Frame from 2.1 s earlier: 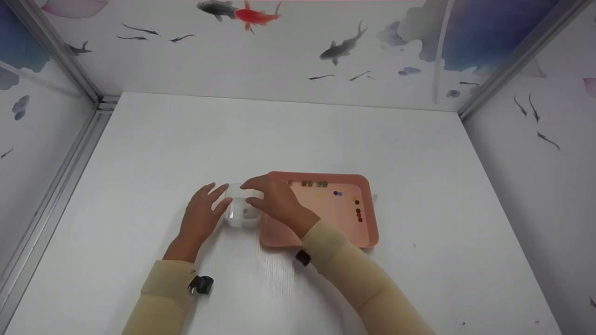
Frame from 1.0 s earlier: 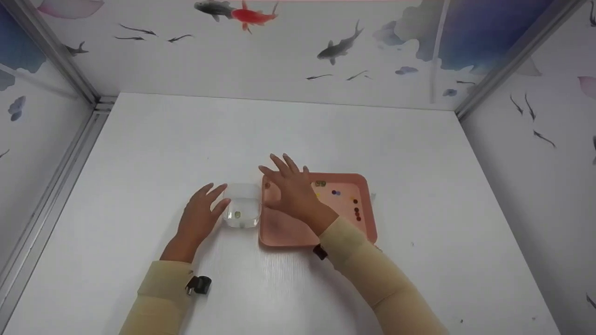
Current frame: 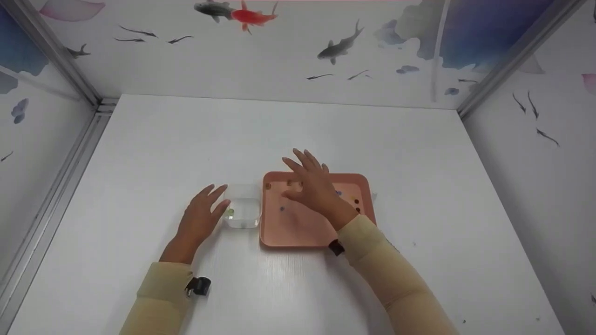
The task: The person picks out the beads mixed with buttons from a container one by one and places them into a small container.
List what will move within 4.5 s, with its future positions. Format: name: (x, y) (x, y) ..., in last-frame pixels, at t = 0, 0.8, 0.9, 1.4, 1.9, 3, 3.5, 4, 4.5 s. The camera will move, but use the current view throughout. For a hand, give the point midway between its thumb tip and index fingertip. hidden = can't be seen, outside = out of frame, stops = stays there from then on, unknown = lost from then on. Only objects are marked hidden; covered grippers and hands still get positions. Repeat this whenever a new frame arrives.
right hand: (287, 177) (303, 168) (304, 167) (317, 161) (330, 157) (336, 161) (335, 165) (335, 170) (330, 177)

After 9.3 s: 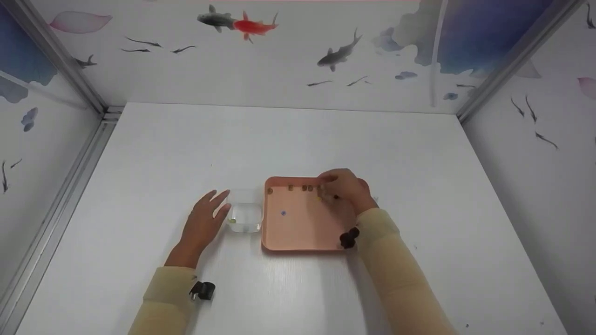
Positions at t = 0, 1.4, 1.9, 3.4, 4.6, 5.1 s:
green glass bead: (321, 183) (313, 173) (307, 174) (278, 185) (253, 190) (247, 193)
right hand: (325, 184) (318, 169) (313, 170) (283, 183) (257, 189) (253, 193)

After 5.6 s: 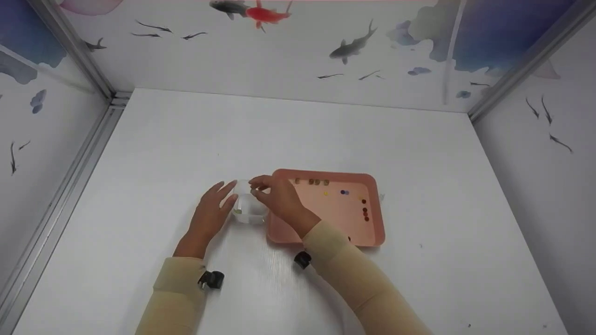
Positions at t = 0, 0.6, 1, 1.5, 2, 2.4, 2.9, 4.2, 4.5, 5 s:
green glass bead: (252, 188) (251, 191) (248, 195) (245, 199) (242, 204) stops
right hand: (257, 189) (255, 194) (254, 195) (257, 194) (261, 189) (269, 188) (281, 186) (305, 180) (309, 178) (312, 173)

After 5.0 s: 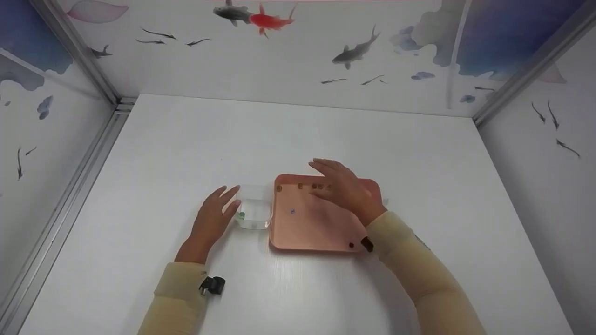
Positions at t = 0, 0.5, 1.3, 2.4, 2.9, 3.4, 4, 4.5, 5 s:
right hand: (315, 179) (320, 179) (327, 174) (333, 184) (335, 186) (333, 190) stops

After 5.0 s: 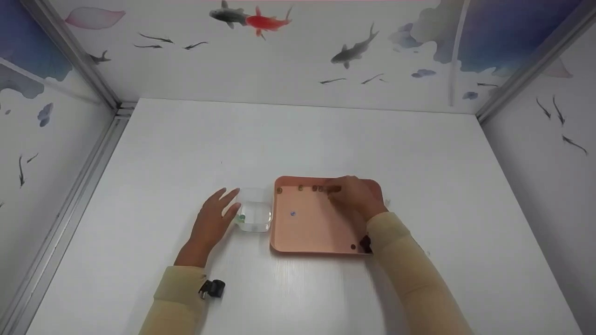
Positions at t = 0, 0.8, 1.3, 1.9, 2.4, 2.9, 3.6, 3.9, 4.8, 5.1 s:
green glass bead: (328, 190) (328, 190) (331, 189) (334, 188) (335, 188) (335, 189) (335, 188) (334, 186) (336, 181) (337, 178)
right hand: (331, 194) (332, 191) (336, 189) (340, 188) (343, 190) (345, 193) (340, 191) (339, 189) (337, 183) (337, 180)

